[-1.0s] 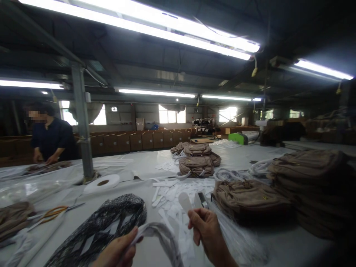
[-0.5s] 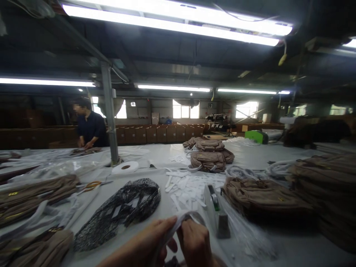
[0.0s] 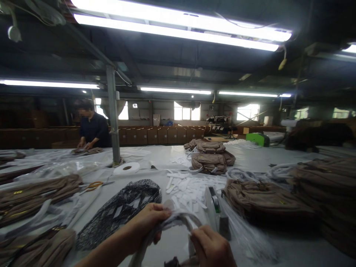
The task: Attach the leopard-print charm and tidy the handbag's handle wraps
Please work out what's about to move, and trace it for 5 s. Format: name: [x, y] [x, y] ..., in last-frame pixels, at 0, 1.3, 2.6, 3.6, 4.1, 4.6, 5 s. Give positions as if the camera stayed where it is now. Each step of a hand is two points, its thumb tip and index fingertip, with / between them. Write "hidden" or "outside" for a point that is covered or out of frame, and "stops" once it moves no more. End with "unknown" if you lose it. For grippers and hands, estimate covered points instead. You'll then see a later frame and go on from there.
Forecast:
taupe handbag with wrapped handles and charm: [175, 256] [184, 266] outside outside outside outside outside
white wrapping strip: [169, 206] hidden [174, 184] [168, 179] hidden hidden hidden
left hand: [175, 210]/[170, 220] [178, 205]/[178, 209] [175, 175]/[174, 177] outside outside outside outside
right hand: [195, 235]/[189, 240] [176, 204]/[181, 215] [176, 197]/[177, 199] [166, 196]/[162, 190] [205, 195]/[202, 193] unknown

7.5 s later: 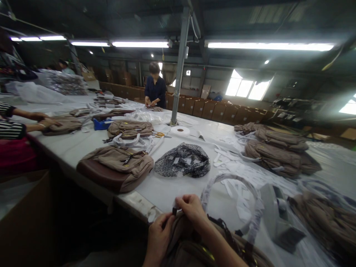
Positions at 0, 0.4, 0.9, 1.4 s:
small white protective sleeve: [176, 202] [175, 206] [169, 211] [170, 211]
left hand: [174, 216]/[176, 215] [173, 217]/[172, 214] [170, 218]/[171, 216] [172, 219]/[169, 208]
right hand: [176, 198]/[176, 208] [175, 212]/[172, 217] [179, 211]/[175, 202] [174, 216]/[173, 221]

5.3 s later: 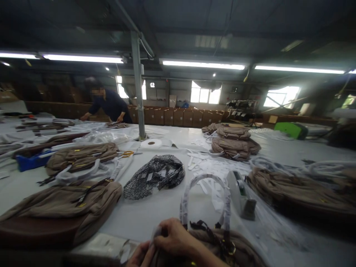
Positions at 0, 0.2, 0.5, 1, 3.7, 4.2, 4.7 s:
taupe handbag with wrapped handles and charm: [206, 251] [207, 260] outside [205, 264] hidden outside outside
right hand: [160, 243]/[159, 246] [161, 241]/[160, 244] [161, 238]/[162, 243] [161, 237]/[157, 245] [257, 217]/[256, 226] [161, 242]/[159, 248] [156, 244]/[156, 249]

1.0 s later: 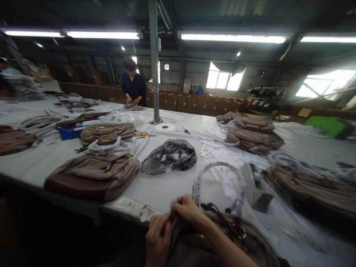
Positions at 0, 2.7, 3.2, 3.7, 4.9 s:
taupe handbag with wrapped handles and charm: [214, 239] hidden [209, 244] [203, 241] [200, 219]
right hand: [175, 209]/[171, 214] [272, 210]/[269, 218] [176, 213]/[174, 218] [170, 213]/[170, 217] [175, 213]/[176, 218]

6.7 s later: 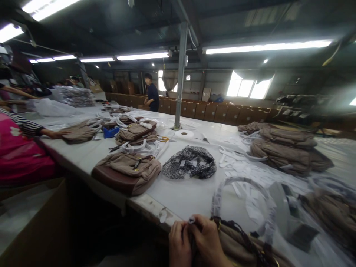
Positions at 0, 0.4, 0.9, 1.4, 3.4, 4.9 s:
taupe handbag with wrapped handles and charm: [234, 248] [229, 260] [237, 264] outside [232, 255] hidden
left hand: [187, 225]/[190, 231] [191, 228]/[193, 219] [188, 233]/[191, 226] [184, 230]/[188, 220] [208, 246]/[210, 250] outside
right hand: [191, 223]/[189, 227] [192, 226]/[190, 227] [192, 222]/[192, 225] [198, 210]/[195, 209] [216, 239]/[209, 237] unknown

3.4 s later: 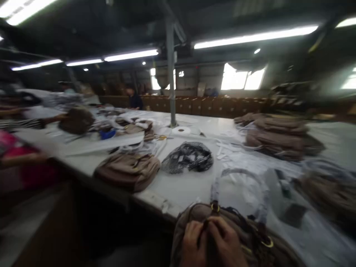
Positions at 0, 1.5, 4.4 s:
taupe handbag with wrapped handles and charm: [228, 239] hidden [209, 243]
left hand: [206, 234]/[208, 237] outside [108, 266]/outside

